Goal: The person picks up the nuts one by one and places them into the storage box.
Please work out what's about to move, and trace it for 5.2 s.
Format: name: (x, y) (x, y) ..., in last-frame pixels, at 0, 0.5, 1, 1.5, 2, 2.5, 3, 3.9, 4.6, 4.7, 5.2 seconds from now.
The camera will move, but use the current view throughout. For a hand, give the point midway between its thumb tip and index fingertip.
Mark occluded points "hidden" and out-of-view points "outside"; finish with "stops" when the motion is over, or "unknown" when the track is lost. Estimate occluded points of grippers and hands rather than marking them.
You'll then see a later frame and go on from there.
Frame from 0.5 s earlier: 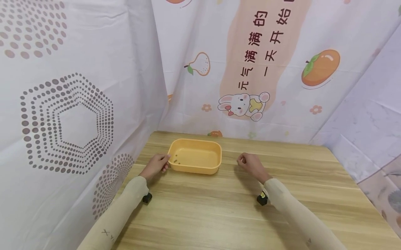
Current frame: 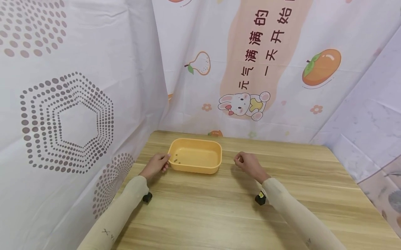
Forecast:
small metal nut: (234, 160) (231, 160) (226, 160) (223, 160) (221, 160) (219, 160) (219, 159) (184, 163) stops
right hand: (234, 162) (230, 161) (225, 161) (223, 162) (220, 162) (219, 162) (219, 161) (226, 162) (238, 162) (240, 162) (250, 163)

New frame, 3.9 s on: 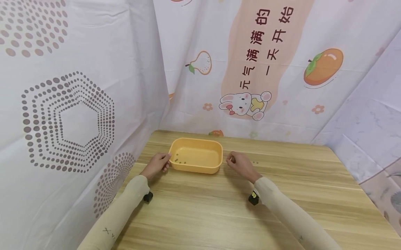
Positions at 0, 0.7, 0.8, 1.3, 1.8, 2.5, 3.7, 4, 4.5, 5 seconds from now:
right hand: (226, 162) (239, 162) (241, 162) (251, 163) (256, 163) (253, 164) (257, 165) (257, 164) (259, 161) (256, 162)

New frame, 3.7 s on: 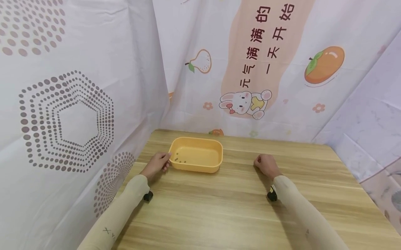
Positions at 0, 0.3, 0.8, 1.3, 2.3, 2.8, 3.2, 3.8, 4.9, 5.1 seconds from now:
small metal nut: hidden hidden hidden hidden hidden (234, 158) (229, 157) (225, 156) (218, 158) (217, 159)
right hand: (257, 164) (257, 163) (259, 160) (256, 161) (240, 159) (235, 159) (229, 158) (224, 158) (218, 160) (217, 161)

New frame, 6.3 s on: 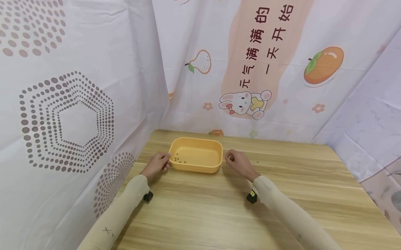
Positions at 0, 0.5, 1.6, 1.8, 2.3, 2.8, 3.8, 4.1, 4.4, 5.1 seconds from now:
right hand: (225, 160) (242, 160) (258, 164) (258, 164) (257, 165) (259, 166) (257, 166) (254, 164) (252, 163) (244, 160)

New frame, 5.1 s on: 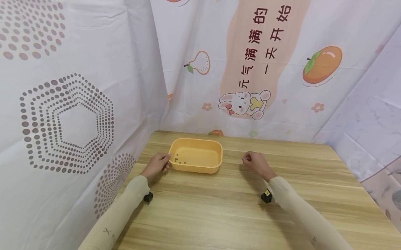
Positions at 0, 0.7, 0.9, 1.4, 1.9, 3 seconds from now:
small metal nut: hidden (236, 157) (233, 157) (228, 157) (223, 158) (219, 159)
right hand: (244, 160) (236, 159) (233, 160) (228, 160) (223, 160) (219, 161)

